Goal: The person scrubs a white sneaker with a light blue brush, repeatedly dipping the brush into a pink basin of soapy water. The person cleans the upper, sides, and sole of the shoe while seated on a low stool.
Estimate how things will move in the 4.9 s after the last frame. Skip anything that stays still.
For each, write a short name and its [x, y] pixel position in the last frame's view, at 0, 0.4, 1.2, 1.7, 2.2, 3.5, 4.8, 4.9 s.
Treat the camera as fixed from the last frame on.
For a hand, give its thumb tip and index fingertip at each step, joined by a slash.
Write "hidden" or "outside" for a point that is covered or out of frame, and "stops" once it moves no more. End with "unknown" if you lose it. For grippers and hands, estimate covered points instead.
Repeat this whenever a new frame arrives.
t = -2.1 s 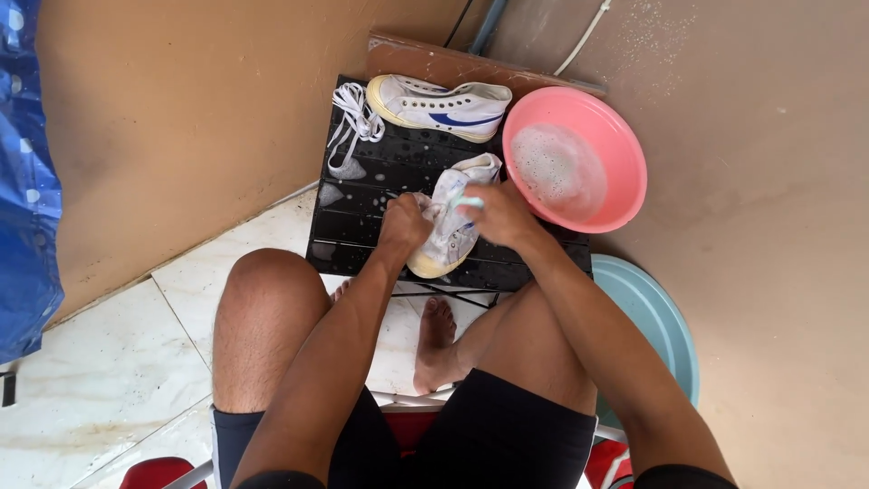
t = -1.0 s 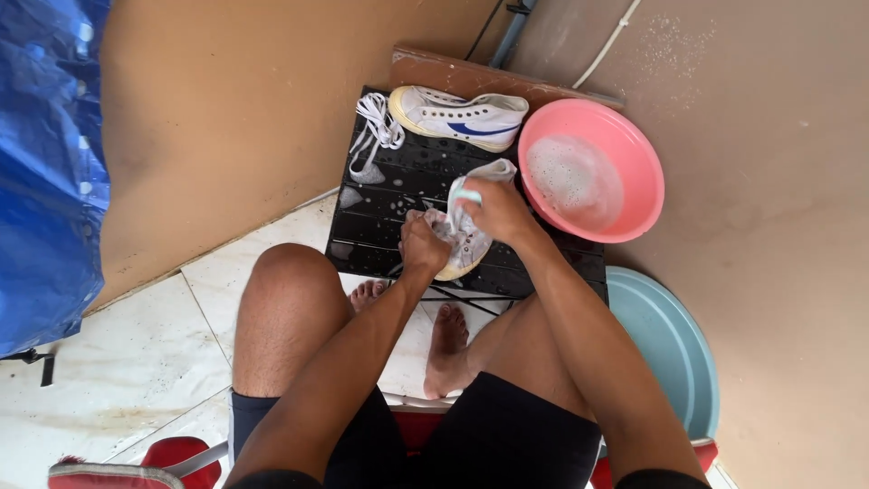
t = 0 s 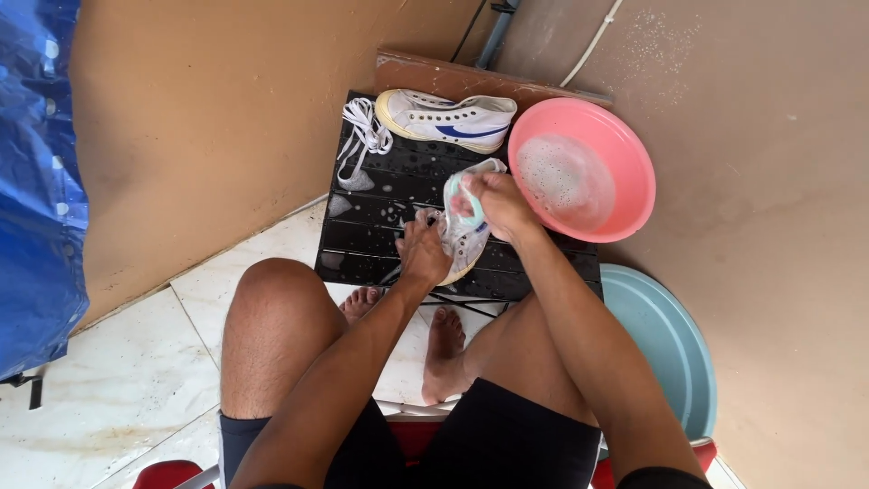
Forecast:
light blue scrub brush: [466, 201] [473, 183] [470, 207] [472, 226] [465, 201] [456, 196] stops
left hand: [449, 247]/[444, 218] [448, 247]/[446, 215] [451, 249]/[451, 211] [450, 241]/[452, 212] [438, 238]/[444, 201] stops
right hand: [462, 181]/[455, 190] [480, 171]/[473, 174] [477, 184]/[473, 194] [468, 199]/[469, 220] [454, 203]/[471, 209] [444, 206]/[456, 218] [455, 197]/[463, 208] [458, 179]/[471, 197]

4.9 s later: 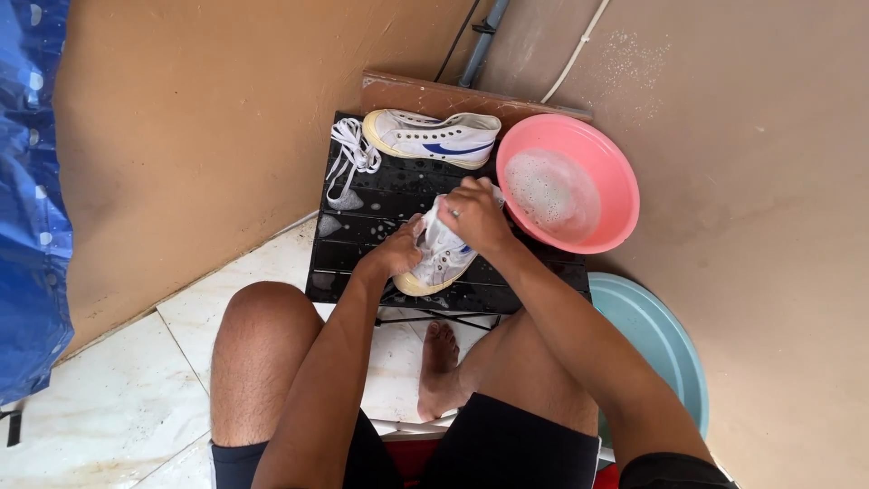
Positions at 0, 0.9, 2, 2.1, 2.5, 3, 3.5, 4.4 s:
light blue scrub brush: [445, 211] [430, 220] [429, 216] [432, 215] [460, 192] [491, 169] [534, 217] [462, 209]
left hand: [423, 253]/[425, 220] [437, 235]/[440, 215] [434, 230]/[446, 223] [432, 233]/[444, 229] [443, 226]/[454, 216] [436, 230]/[435, 207] [430, 220]/[434, 210] [440, 234]/[450, 219]
right hand: [442, 199]/[456, 215] [431, 198]/[443, 215] [434, 199]/[438, 209] [434, 200]/[439, 214] [452, 181]/[459, 198] [511, 155]/[495, 169] [536, 201]/[540, 199] [465, 193]/[466, 212]

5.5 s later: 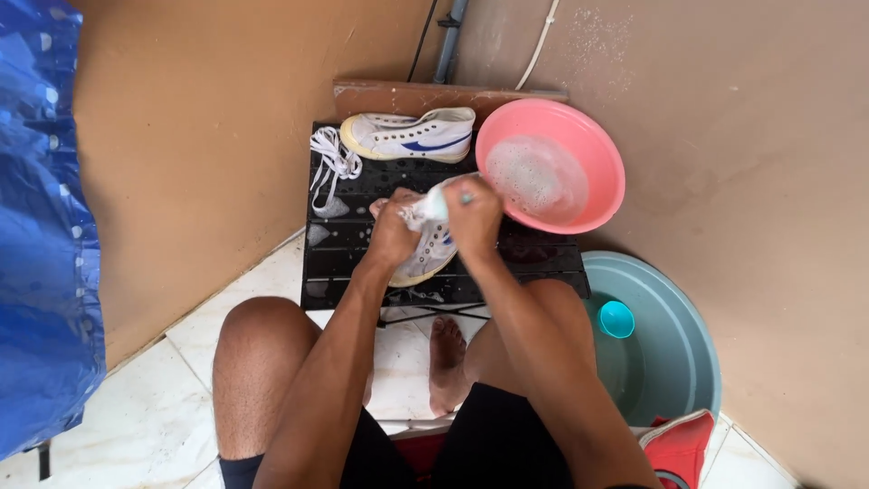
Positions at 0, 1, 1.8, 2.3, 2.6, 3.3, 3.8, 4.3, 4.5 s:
light blue scrub brush: [441, 202] [417, 215] [402, 258] [419, 216] [413, 229] [449, 196] [430, 222] [460, 207] [470, 208]
left hand: [422, 220]/[426, 216] [402, 217]/[405, 215] [398, 215]/[399, 217] [401, 216]/[405, 216] [400, 219]/[404, 223] [400, 211]/[397, 209] [400, 226]/[417, 208] [426, 227]/[434, 218] [425, 218]/[432, 211]
right hand: [446, 188]/[448, 201] [417, 213]/[414, 219] [405, 266]/[396, 261] [422, 232]/[417, 234] [416, 244]/[405, 242] [441, 208]/[438, 208] [426, 221]/[431, 227] [458, 190]/[459, 201] [455, 193]/[461, 209]

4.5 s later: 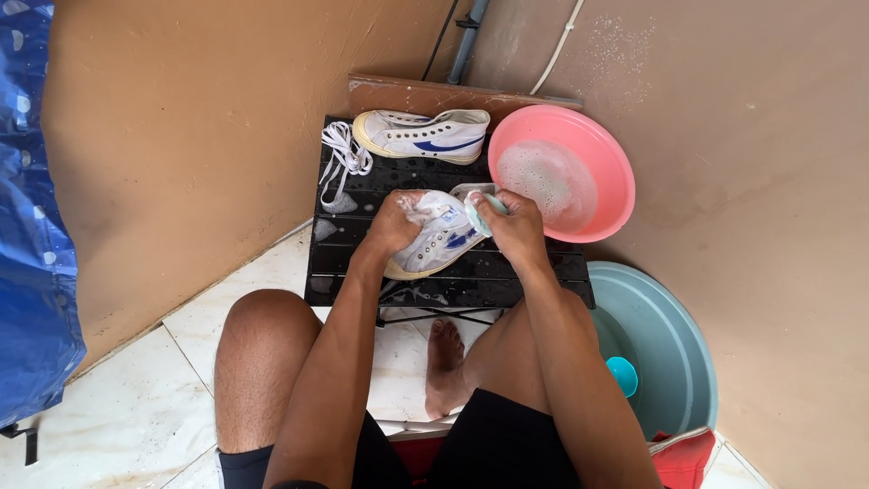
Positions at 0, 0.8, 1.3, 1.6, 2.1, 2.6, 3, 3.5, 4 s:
light blue scrub brush: [483, 209] [452, 206] [467, 205] [450, 203] [451, 205] [443, 220] [439, 216] [454, 205] [434, 231]
left hand: [435, 216]/[442, 210] [428, 231]/[446, 209] [428, 238]/[440, 213] [424, 230]/[436, 213] [419, 233]/[437, 210] [422, 230]/[436, 207] [421, 235]/[441, 211] [421, 242]/[440, 215] [417, 241]/[436, 216]
right hand: [469, 193]/[474, 210] [428, 211]/[445, 217] [484, 183]/[482, 199] [436, 207]/[439, 214] [441, 216]/[448, 220] [441, 208]/[441, 224] [463, 199]/[456, 209] [472, 195]/[465, 203] [455, 212]/[443, 223]

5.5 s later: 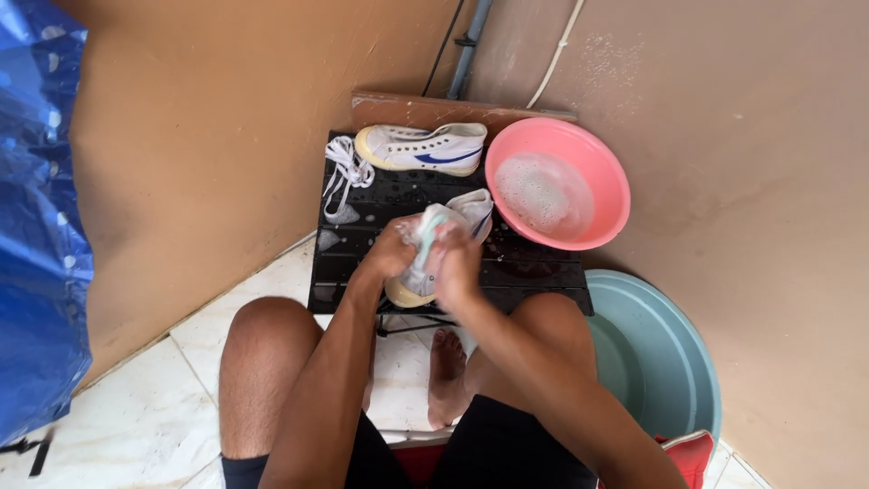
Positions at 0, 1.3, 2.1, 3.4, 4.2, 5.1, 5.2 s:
white high-top sneaker: [430, 251] [435, 246] [438, 250] [444, 253] stops
light blue scrub brush: [430, 234] [436, 243] [455, 213] [444, 224] [464, 213] stops
left hand: [417, 251]/[440, 227] [415, 230]/[412, 228] [414, 241]/[423, 232] [436, 243]/[440, 240] [438, 247]/[446, 228] [436, 249]/[442, 242] [441, 249]/[444, 242]
right hand: [456, 223]/[445, 231] [458, 214]/[445, 236] [468, 203]/[457, 222] [450, 205]/[460, 228] [465, 198]/[470, 219] [457, 204]/[460, 217] [458, 200]/[463, 216]

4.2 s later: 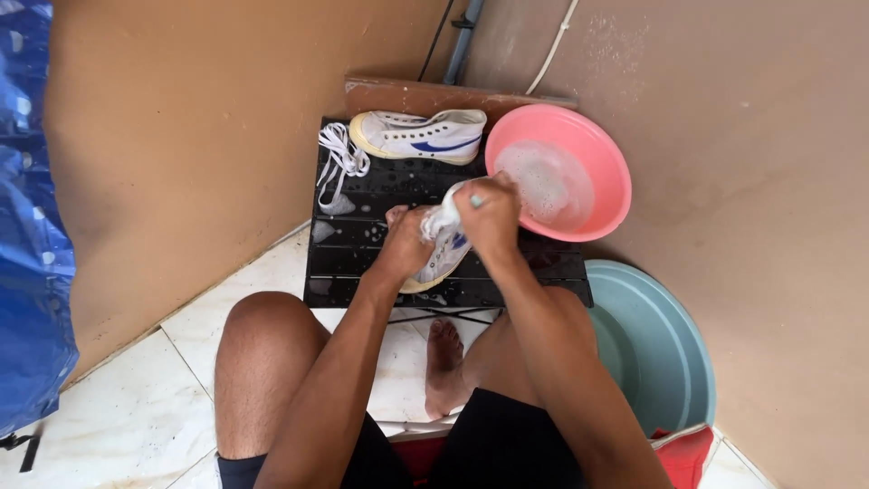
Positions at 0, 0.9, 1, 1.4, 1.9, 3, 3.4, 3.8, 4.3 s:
light blue scrub brush: [459, 202] [462, 200] [456, 203] [433, 221] [442, 215] [430, 230] [502, 194] [487, 195] [447, 211]
left hand: [432, 237]/[440, 218] [430, 239]/[436, 232] [435, 240]/[439, 232] [430, 237]/[439, 219] [432, 238]/[442, 221] [426, 243]/[427, 231] [416, 213]/[416, 198] [429, 216]/[445, 184] [387, 284]/[400, 270]
right hand: [460, 187]/[466, 209] [452, 194]/[455, 207] [453, 189]/[458, 206] [437, 203]/[445, 217] [442, 203]/[447, 215] [428, 216]/[438, 233] [527, 178]/[515, 189] [500, 182]/[489, 185] [448, 211]/[449, 222]

